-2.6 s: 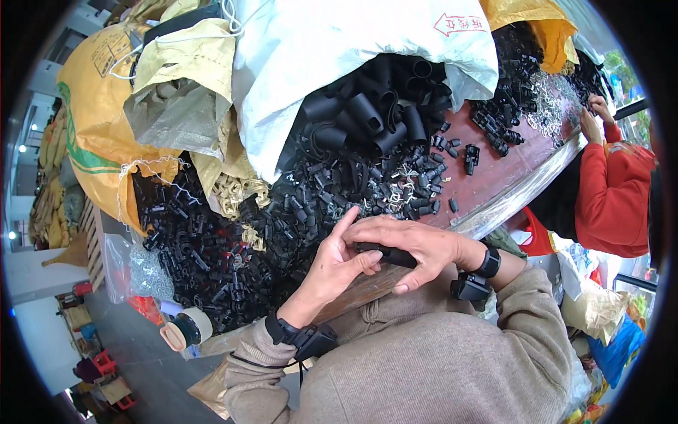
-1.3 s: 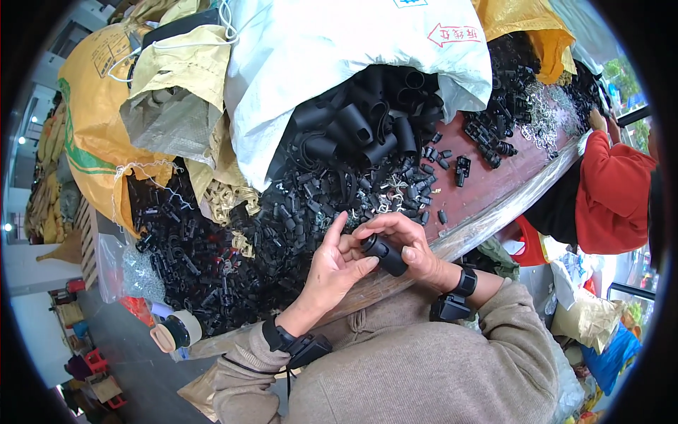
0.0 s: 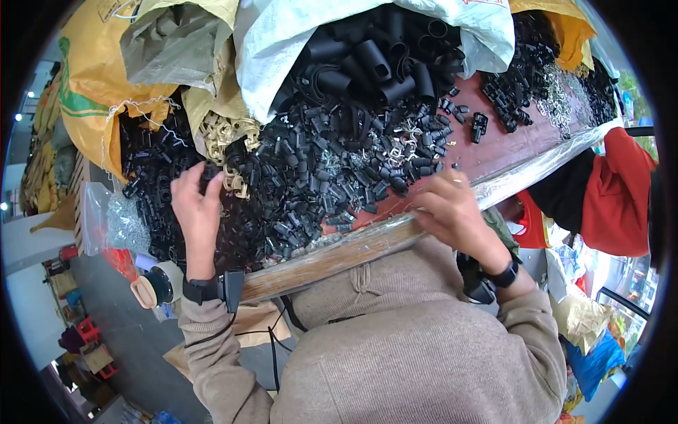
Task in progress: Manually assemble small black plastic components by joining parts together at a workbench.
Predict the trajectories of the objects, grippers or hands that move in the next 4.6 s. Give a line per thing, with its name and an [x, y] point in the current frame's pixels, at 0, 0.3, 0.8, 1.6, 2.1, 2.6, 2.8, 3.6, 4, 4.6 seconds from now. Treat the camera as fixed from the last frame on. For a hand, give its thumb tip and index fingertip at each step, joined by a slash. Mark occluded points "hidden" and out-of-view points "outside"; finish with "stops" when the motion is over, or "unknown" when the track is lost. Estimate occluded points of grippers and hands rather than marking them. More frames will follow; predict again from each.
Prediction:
black plastic inner core: [209, 176] [244, 198] [321, 211] [344, 194] [336, 199] [357, 199] [363, 205] [364, 201] [360, 199] [356, 186]
left hand: [216, 180]/[207, 167] [237, 196]/[240, 176] [307, 212]/[325, 195] [356, 207]/[363, 202] [355, 202]/[357, 204] [347, 203]/[365, 190] [350, 207]/[368, 199] [354, 208]/[370, 202] [347, 205]/[362, 201] [342, 192]/[358, 187]
right hand: [426, 211]/[429, 202] [403, 210]/[404, 203] [397, 213]/[397, 208] [368, 203]/[369, 195] [373, 208]/[371, 199] [378, 207]/[378, 199] [377, 215]/[374, 206] [377, 210]/[380, 200] [413, 139]/[413, 128] [403, 152]/[404, 158]

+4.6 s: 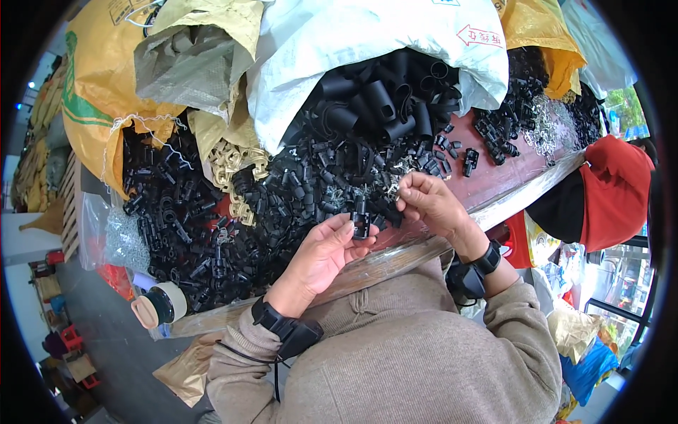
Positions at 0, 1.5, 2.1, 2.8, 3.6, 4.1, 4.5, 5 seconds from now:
black plastic inner core: [360, 218] [360, 218] [372, 231] [367, 223] [374, 223] [376, 227] [343, 217] [270, 240]
small metal clip: [397, 192] [371, 213] hidden hidden hidden hidden hidden hidden
left hand: [348, 224]/[362, 219] [348, 222]/[367, 214] [360, 232]/[374, 224] [350, 228]/[370, 221] [361, 227]/[368, 219] [369, 229]/[379, 230] [336, 224]/[347, 223] [260, 252]/[275, 245]
right hand: [403, 186]/[403, 192] [376, 211]/[374, 214] [381, 218]/[378, 220] [385, 218]/[385, 220] [386, 231]/[390, 226] [386, 236]/[391, 231] [384, 208]/[388, 200] [275, 181]/[275, 174]

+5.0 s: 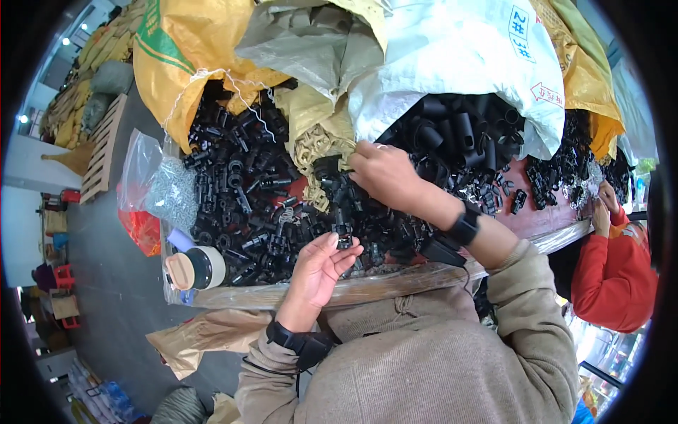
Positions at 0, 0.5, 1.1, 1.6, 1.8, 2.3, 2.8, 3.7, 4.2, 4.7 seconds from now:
black plastic inner core: [342, 229] [337, 224] [423, 228] [433, 234] [433, 231] [429, 223] [425, 227] hidden hidden [411, 220]
beige plastic latch piece: hidden [381, 188] [453, 224] [443, 238] [436, 233] [431, 229] [428, 225] hidden hidden [413, 217]
left hand: [330, 238]/[345, 235] [324, 229]/[342, 223] [415, 230]/[420, 226] [427, 235]/[429, 230] [429, 233]/[432, 229] [426, 226]/[429, 228] [421, 221]/[427, 221] [427, 223]/[436, 222] [436, 231]/[444, 238] [404, 213]/[415, 220]
right hand: [358, 175]/[360, 169] [386, 191]/[388, 181] [460, 221]/[452, 227] [455, 231]/[447, 239] [447, 227]/[442, 233] [486, 237]/[496, 230] [481, 233]/[489, 226] [452, 240]/[459, 224] [442, 245]/[449, 228] [458, 142]/[466, 126]

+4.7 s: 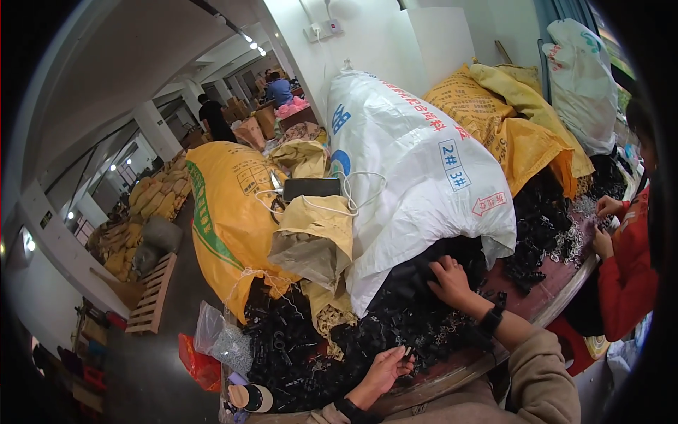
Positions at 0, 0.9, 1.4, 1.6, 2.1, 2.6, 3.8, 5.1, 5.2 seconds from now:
black plastic inner core: [407, 353] [393, 340] [412, 344] [415, 353] [415, 363] [412, 365] [411, 368] [406, 361] [401, 362]
beige plastic latch piece: [408, 351] [393, 345] [404, 349] [410, 352] [409, 361] [412, 365] hidden hidden hidden
black tube handle with strap: hidden [449, 289] [441, 332] [445, 346] [445, 359] [437, 364] [428, 370] [421, 366] [417, 366]
left hand: [399, 350]/[410, 352] [387, 342]/[395, 336] [399, 347]/[407, 339] [407, 354]/[413, 348] [410, 363]/[411, 358] [414, 367]/[416, 362] [408, 362]/[413, 362] stops
right hand: [433, 283]/[434, 269] [454, 298]/[450, 286] [451, 315]/[431, 320] [443, 328]/[430, 339] [445, 334]/[436, 353] [438, 341]/[432, 357] [434, 343]/[422, 355] [418, 369]/[417, 344] [419, 374]/[415, 353]

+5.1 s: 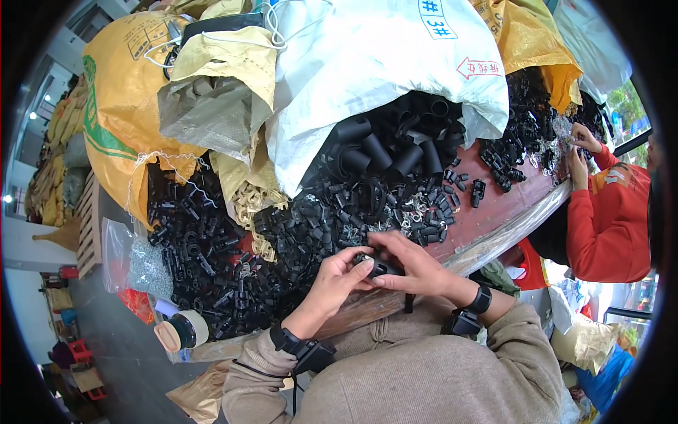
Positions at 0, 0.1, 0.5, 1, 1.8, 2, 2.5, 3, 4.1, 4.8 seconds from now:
black plastic inner core: [360, 261] [355, 261] [349, 247] [363, 252] [371, 252] [371, 250] [379, 255] [378, 261] [361, 257] [362, 271]
beige plastic latch piece: hidden hidden [337, 243] [358, 247] [367, 252] [367, 250] [372, 250] hidden [352, 254] [365, 268]
black tube handle with strap: [381, 268] [376, 268] [414, 225] [405, 219] [405, 219] [405, 219] [405, 219] [405, 219] [410, 240] [398, 271]
left hand: [367, 261]/[372, 252] [365, 262]/[369, 255] [328, 243]/[330, 230] [356, 256]/[361, 244] [361, 255]/[361, 241] [359, 254]/[362, 243] [361, 255]/[369, 247] [372, 261]/[382, 255] [351, 256]/[358, 248] [368, 272]/[369, 261]
right hand: [380, 276]/[374, 238] [382, 283]/[373, 250] [416, 235]/[416, 203] [373, 258]/[371, 245] [376, 259]/[374, 246] [375, 257]/[374, 239] [379, 263]/[378, 240] [381, 270]/[379, 251] [419, 254]/[421, 227] [412, 290]/[405, 258]

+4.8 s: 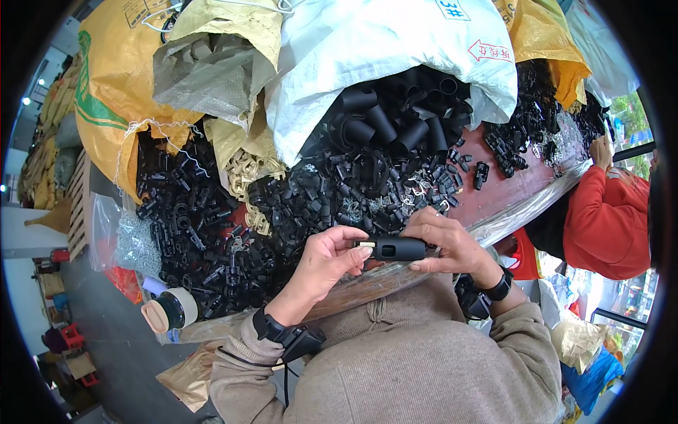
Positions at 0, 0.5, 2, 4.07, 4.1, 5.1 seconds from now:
black tube handle with strap: [400, 249] [385, 250] [460, 246] hidden hidden hidden
black plastic inner core: hidden hidden hidden [272, 247] [281, 248] [341, 246]
left hand: [370, 249]/[370, 237] [359, 242]/[360, 235] [380, 254]/[369, 220] [242, 231]/[270, 230] [258, 234]/[287, 235] [350, 254]/[346, 230]
right hand: [415, 269]/[408, 236] [396, 272]/[393, 242] [458, 263]/[447, 234] [424, 245]/[420, 234] [421, 245]/[418, 235] [363, 255]/[364, 253]

